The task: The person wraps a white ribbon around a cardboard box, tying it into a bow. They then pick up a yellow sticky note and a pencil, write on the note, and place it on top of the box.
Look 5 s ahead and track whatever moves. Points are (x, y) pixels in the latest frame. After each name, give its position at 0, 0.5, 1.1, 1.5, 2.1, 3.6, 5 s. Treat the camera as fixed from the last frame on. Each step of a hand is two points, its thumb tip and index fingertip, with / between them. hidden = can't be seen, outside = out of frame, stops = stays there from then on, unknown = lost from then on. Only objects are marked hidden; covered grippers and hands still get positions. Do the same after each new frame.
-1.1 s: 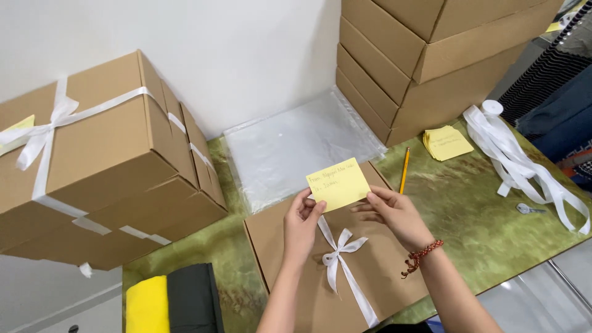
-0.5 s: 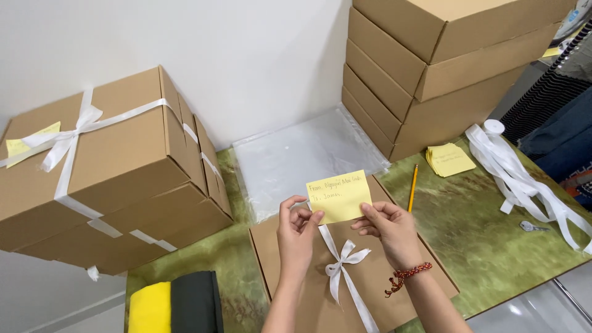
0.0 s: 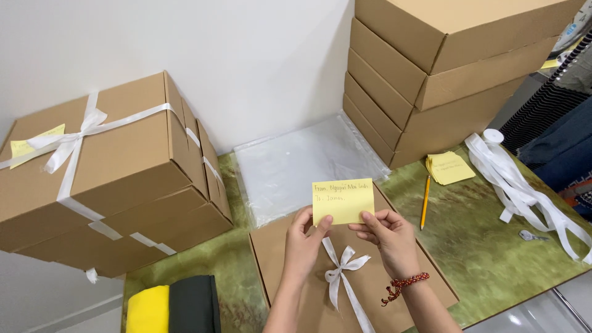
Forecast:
yellow sticky note with handwriting: (343, 202) (346, 211) (346, 211) (347, 216) (340, 212) (296, 249) (303, 255)
blank yellow sticky note: hidden hidden hidden hidden (366, 213) (439, 197) (439, 197)
left hand: (329, 216)/(329, 208) (334, 219)/(334, 219) (363, 226)/(363, 216) (358, 230)/(362, 229) (346, 235)/(346, 237) (303, 275)/(300, 266) (303, 273)/(281, 253)
right hand: (363, 215)/(368, 222) (365, 217)/(362, 206) (369, 213)/(360, 212) (371, 211)/(363, 214) (367, 210)/(367, 216) (312, 231)/(314, 227) (313, 225)/(320, 205)

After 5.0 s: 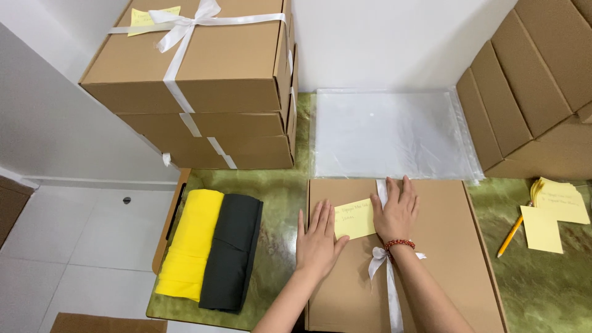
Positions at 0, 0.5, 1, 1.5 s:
left hand: (350, 236)/(333, 208) (343, 222)/(310, 190) (335, 206)/(307, 184) (335, 217)/(304, 189)
right hand: (373, 196)/(389, 179) (365, 205)/(383, 175) (365, 194)/(385, 178) (365, 205)/(383, 175)

